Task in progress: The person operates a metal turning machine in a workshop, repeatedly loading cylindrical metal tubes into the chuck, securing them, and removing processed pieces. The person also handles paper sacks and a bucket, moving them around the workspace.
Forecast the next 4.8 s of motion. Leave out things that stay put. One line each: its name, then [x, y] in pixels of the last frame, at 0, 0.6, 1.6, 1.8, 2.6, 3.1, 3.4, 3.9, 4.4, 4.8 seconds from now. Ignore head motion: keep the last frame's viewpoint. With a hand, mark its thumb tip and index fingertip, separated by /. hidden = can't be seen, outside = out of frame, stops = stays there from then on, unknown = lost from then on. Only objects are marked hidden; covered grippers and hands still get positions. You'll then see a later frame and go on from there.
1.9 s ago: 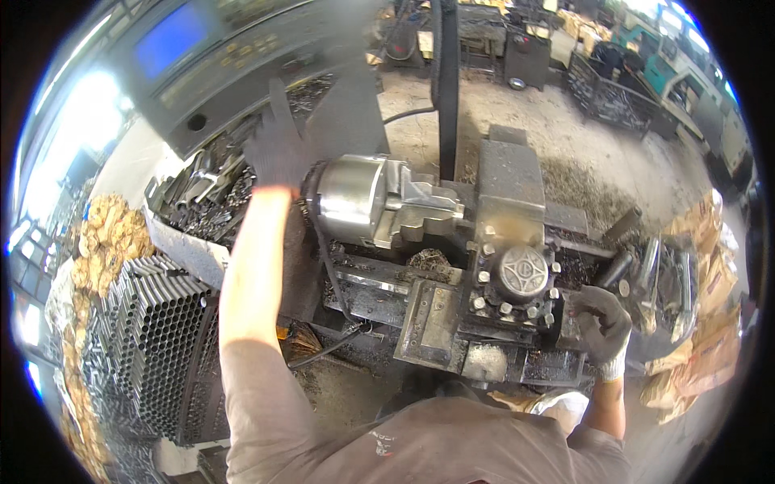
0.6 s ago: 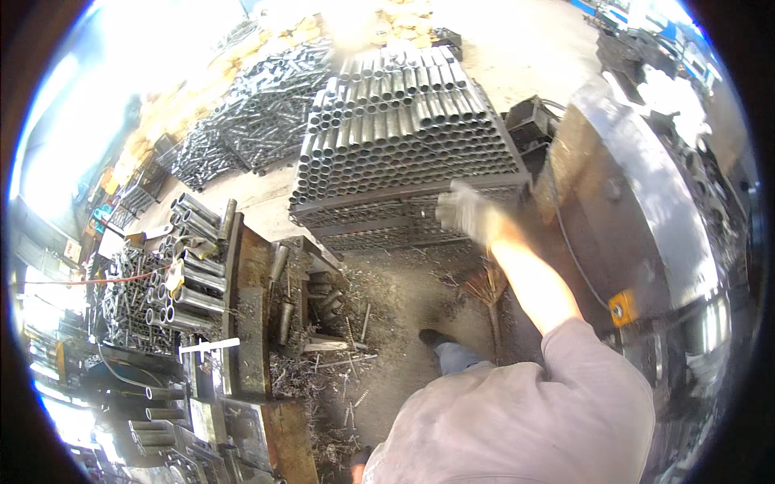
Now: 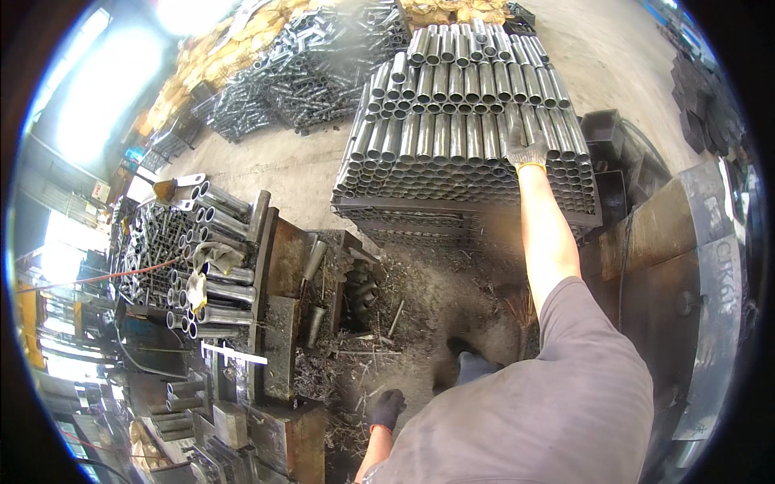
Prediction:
steel tube: hidden [318, 417] [170, 417] [177, 410] [171, 438] stops
steel tube: hidden [317, 440] outside outside outside outside outside outside outside [193, 466]
steel tube: hidden hidden [206, 477] [206, 477] [206, 477] [206, 477] [212, 463] [211, 420] [206, 438] [202, 455]
left hand: [400, 392]/[399, 391] [324, 416]/[326, 400] outside outside outside outside outside outside outside outside
right hand: [535, 125]/[523, 122] [368, 398]/[356, 405] [185, 424]/[179, 411] [189, 416]/[182, 402] [196, 450]/[197, 448] [188, 456]/[186, 452] [224, 454]/[220, 446] [225, 409]/[220, 408] outside [191, 451]/[183, 447]

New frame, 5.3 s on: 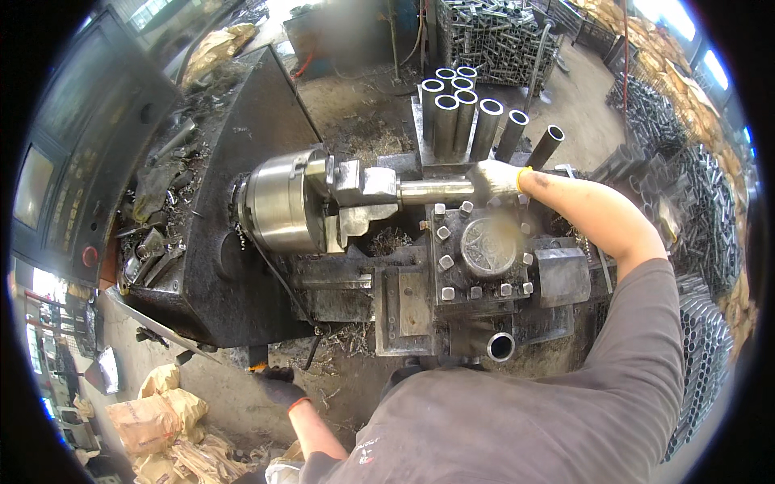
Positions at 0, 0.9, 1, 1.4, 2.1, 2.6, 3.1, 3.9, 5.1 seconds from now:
steel tube: [436, 190] [422, 205] [419, 208] [404, 226] hidden hidden hidden hidden hidden
steel tube: [493, 177] [516, 150] [546, 146] [639, 298] [449, 416] outside outside outside outside
left hand: [251, 371]/[269, 366] [160, 310]/[141, 302] [131, 238]/[103, 226] [188, 277]/[158, 260] [420, 481]/[418, 481] outside outside outside unknown
right hand: [477, 203]/[479, 193] [523, 173]/[519, 155] [542, 164]/[546, 147] [626, 315]/[625, 261] [448, 436]/[436, 435] outside outside outside outside

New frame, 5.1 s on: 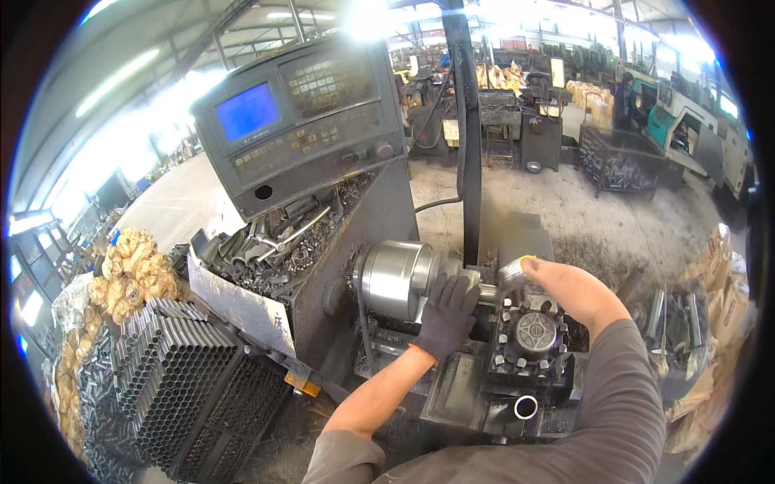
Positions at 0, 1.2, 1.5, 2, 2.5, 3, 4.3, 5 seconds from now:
steel tube: [517, 410] [517, 410] [508, 377] [498, 295] [470, 280] [478, 290] hidden hidden
left hand: [473, 316]/[479, 289] [473, 316]/[472, 286] [391, 390]/[389, 380] [286, 391]/[299, 395] [291, 392]/[302, 395] [351, 234]/[331, 204] outside outside
right hand: [498, 306]/[503, 305] [549, 430]/[559, 397] [530, 380]/[530, 355] [528, 307]/[527, 303] [483, 287]/[478, 260] [608, 298]/[603, 286] [389, 466]/[359, 460] [400, 445]/[399, 444]

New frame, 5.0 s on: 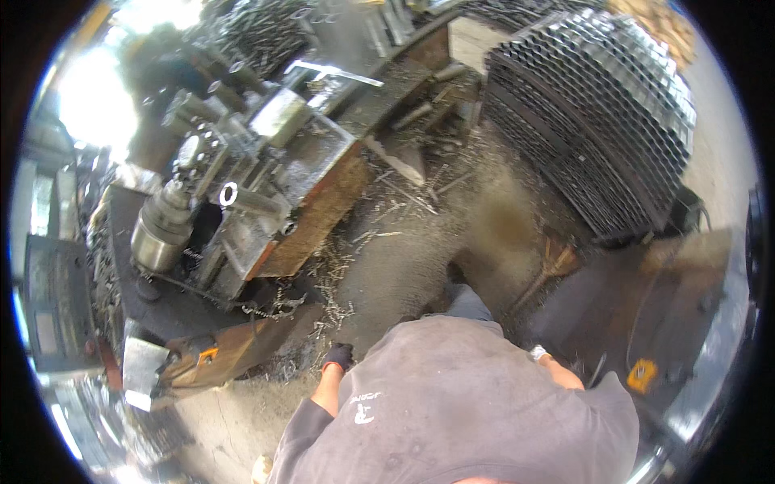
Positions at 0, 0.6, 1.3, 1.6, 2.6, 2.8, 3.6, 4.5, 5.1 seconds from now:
steel tube: hidden [180, 182] [180, 182] [180, 182] [180, 182] [180, 182] [206, 179] [210, 164] [212, 153]
steel tube: [251, 202] [251, 202] [251, 202] [251, 202] [251, 202] [251, 202] [251, 202] [228, 198] [181, 150]
left hand: [353, 354]/[350, 348] [276, 354]/[286, 350] [231, 371]/[236, 364] [283, 350]/[290, 352] [325, 334]/[328, 332] [330, 335]/[335, 335] [341, 338]/[341, 336] [241, 177]/[245, 166] [190, 249]/[190, 249]
right hand: [519, 359]/[519, 355] [480, 180]/[479, 179] [258, 114]/[250, 110] [195, 182]/[191, 181] [208, 172]/[208, 169] [216, 176]/[217, 170] [231, 169]/[229, 171] [198, 152]/[185, 163] [208, 126]/[202, 122]

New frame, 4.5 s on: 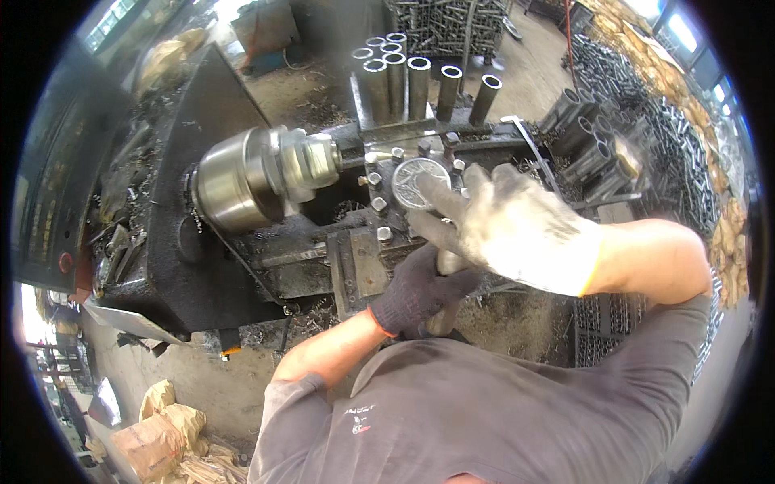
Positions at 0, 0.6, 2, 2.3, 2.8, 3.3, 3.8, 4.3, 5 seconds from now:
steel tube: [380, 154] [401, 153] [401, 153] [398, 145] [483, 97] [482, 344] [389, 401] outside outside
steel tube: [447, 290] [379, 119] [318, 150] [340, 154] [340, 154] [340, 154] hidden hidden hidden
left hand: [477, 281]/[469, 249] [307, 262]/[298, 250] [227, 368]/[240, 374] [226, 369]/[237, 363] [93, 228]/[67, 218] [401, 360]/[387, 307] [393, 452]/[392, 455] [487, 460]/[488, 456] [568, 482]/[578, 472]
right hand: [474, 220]/[431, 199] [428, 123]/[422, 107] [341, 170]/[325, 134] [425, 162]/[422, 145] [480, 103]/[482, 79] [471, 354]/[458, 333] [398, 403]/[381, 387] outside outside

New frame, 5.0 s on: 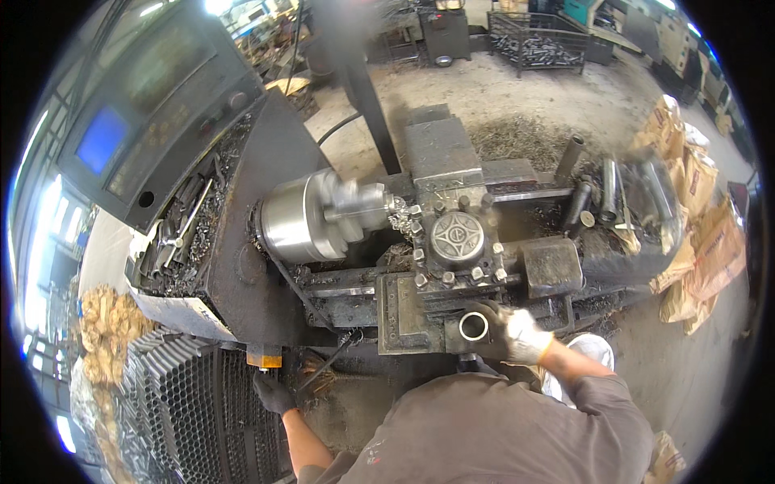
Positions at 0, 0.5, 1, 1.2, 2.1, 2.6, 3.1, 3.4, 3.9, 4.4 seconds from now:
steel tube: [467, 329] [470, 328] [470, 328] [470, 328] [470, 328] [470, 328] [460, 329] [426, 206] [417, 203] [382, 192]
steel tube: [387, 203] [387, 203] [387, 203] [387, 203] [469, 149] [599, 367] hidden hidden hidden hidden
left hand: [264, 375]/[255, 374] [280, 381]/[281, 381] [330, 400]/[328, 398] [345, 401]/[346, 399] [367, 390]/[366, 384] [391, 331]/[387, 323] [389, 278]/[383, 264] [347, 336]/[347, 332] [264, 377]/[275, 366] [268, 371]/[275, 370]
right hand: [476, 346]/[475, 307] [407, 214]/[429, 205] [471, 116]/[479, 115] [452, 149]/[453, 144] [481, 169]/[477, 143] [600, 363]/[602, 363] [461, 334]/[461, 310] [480, 198]/[465, 179] [457, 211]/[454, 202] [394, 202]/[384, 171]

